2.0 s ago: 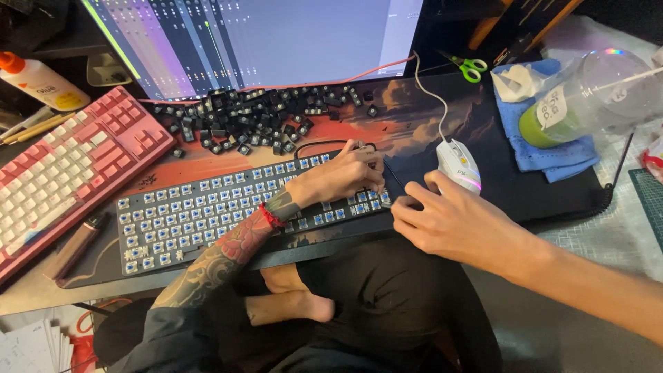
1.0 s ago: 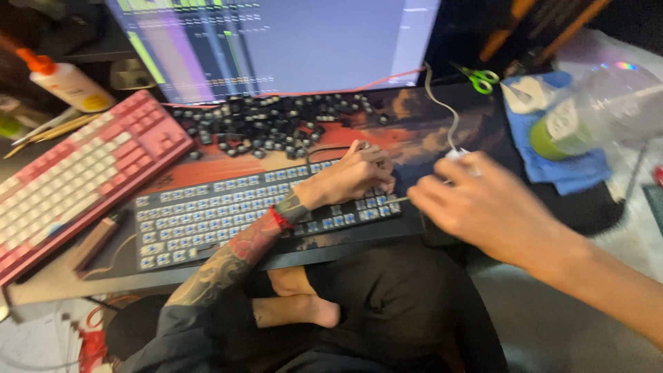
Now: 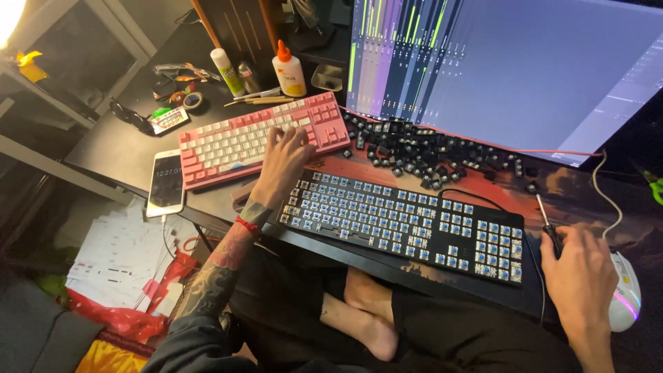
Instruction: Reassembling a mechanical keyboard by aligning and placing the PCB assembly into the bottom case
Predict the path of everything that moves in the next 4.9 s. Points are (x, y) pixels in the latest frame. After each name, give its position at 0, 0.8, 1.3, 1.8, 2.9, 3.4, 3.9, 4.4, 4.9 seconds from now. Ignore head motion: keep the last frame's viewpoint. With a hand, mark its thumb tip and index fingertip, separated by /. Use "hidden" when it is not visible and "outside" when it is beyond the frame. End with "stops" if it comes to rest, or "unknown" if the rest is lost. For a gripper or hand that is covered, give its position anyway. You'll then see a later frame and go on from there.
keyboard PCB assembly with blue switches: (399, 223) (399, 223) (399, 223) (399, 223) (426, 224) (411, 230) (428, 236) (424, 234) (422, 233)
metal tweezers: hidden (242, 189) (264, 174) (277, 190) stops
white wired mouse: (623, 292) hidden hidden (592, 241) (608, 294) stops
left hand: (314, 158)/(313, 147) (250, 208)/(252, 191) (267, 189)/(270, 172) (274, 210)/(262, 185) (328, 231)/(309, 181) (309, 242)/(331, 162) (320, 241)/(344, 166) (320, 238)/(350, 165) (314, 240)/(341, 171)

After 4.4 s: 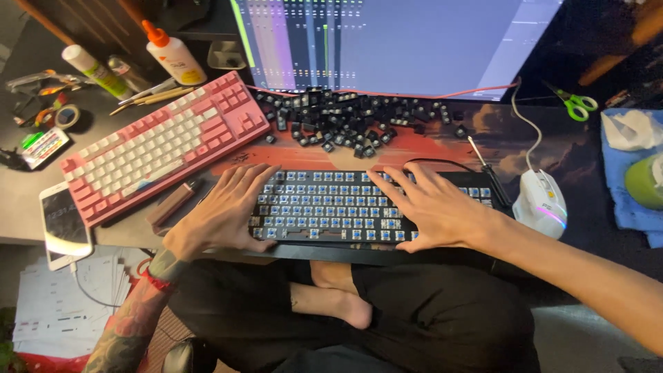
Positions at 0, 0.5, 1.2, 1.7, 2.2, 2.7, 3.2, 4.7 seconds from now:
keyboard PCB assembly with blue switches: (371, 207) (361, 209) (363, 213) (366, 182) (378, 147) (378, 146) (382, 150) (376, 159)
left hand: (270, 245)/(275, 162) (267, 247)/(269, 170) (268, 239)/(265, 170) (257, 175)/(250, 153) (282, 117)/(264, 103) (261, 169)/(247, 138) (269, 194)/(258, 172) (120, 221)/(101, 199)
right hand: (402, 246)/(375, 169) (404, 246)/(369, 170) (415, 239)/(370, 166) (422, 172)/(415, 166) (431, 106)/(427, 110) (426, 105)/(423, 110) (431, 86)/(424, 109) (535, 191)/(553, 161)

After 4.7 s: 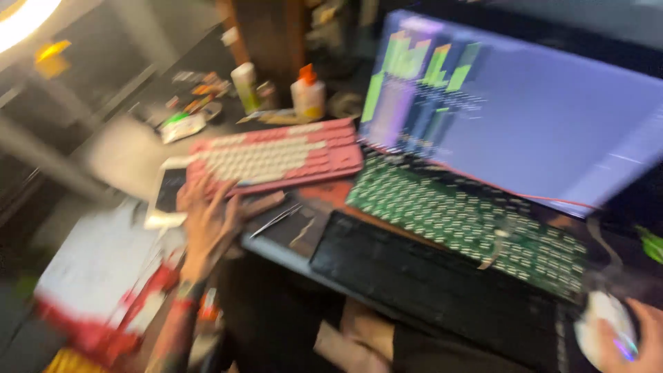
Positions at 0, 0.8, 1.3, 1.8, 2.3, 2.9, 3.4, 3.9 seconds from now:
white wired mouse: (609, 332) (619, 348) (617, 347) (618, 344) (618, 347) (617, 347) (624, 349) (625, 351)
right hand: (602, 325)/(628, 301) (580, 348)/(610, 323) (580, 349)/(609, 325) (582, 348)/(599, 322) (581, 350)/(599, 325) (581, 348)/(596, 323) (586, 350)/(610, 324) (586, 349)/(628, 336)

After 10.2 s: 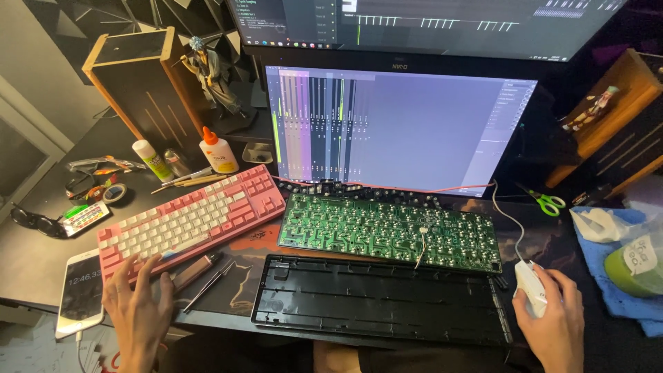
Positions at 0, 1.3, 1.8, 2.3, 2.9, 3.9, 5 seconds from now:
right hand: (522, 297)/(536, 270) (524, 300)/(531, 272) (524, 301)/(531, 272) (523, 298)/(530, 273) (524, 299)/(532, 272) (523, 298)/(533, 271) (526, 297)/(551, 278)

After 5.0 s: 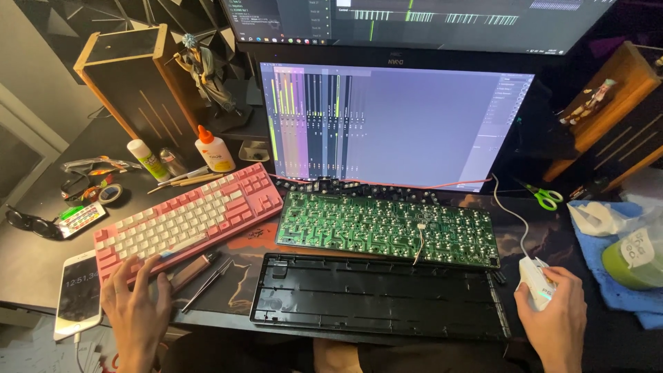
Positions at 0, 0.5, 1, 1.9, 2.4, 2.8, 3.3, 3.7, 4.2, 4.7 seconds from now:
right hand: (524, 291)/(549, 273) (525, 291)/(543, 266) (524, 292)/(553, 276) (525, 292)/(543, 268) (525, 291)/(552, 271) (525, 292)/(547, 268) (526, 293)/(547, 268) (526, 294)/(544, 269) (525, 294)/(536, 270) (525, 292)/(534, 268)

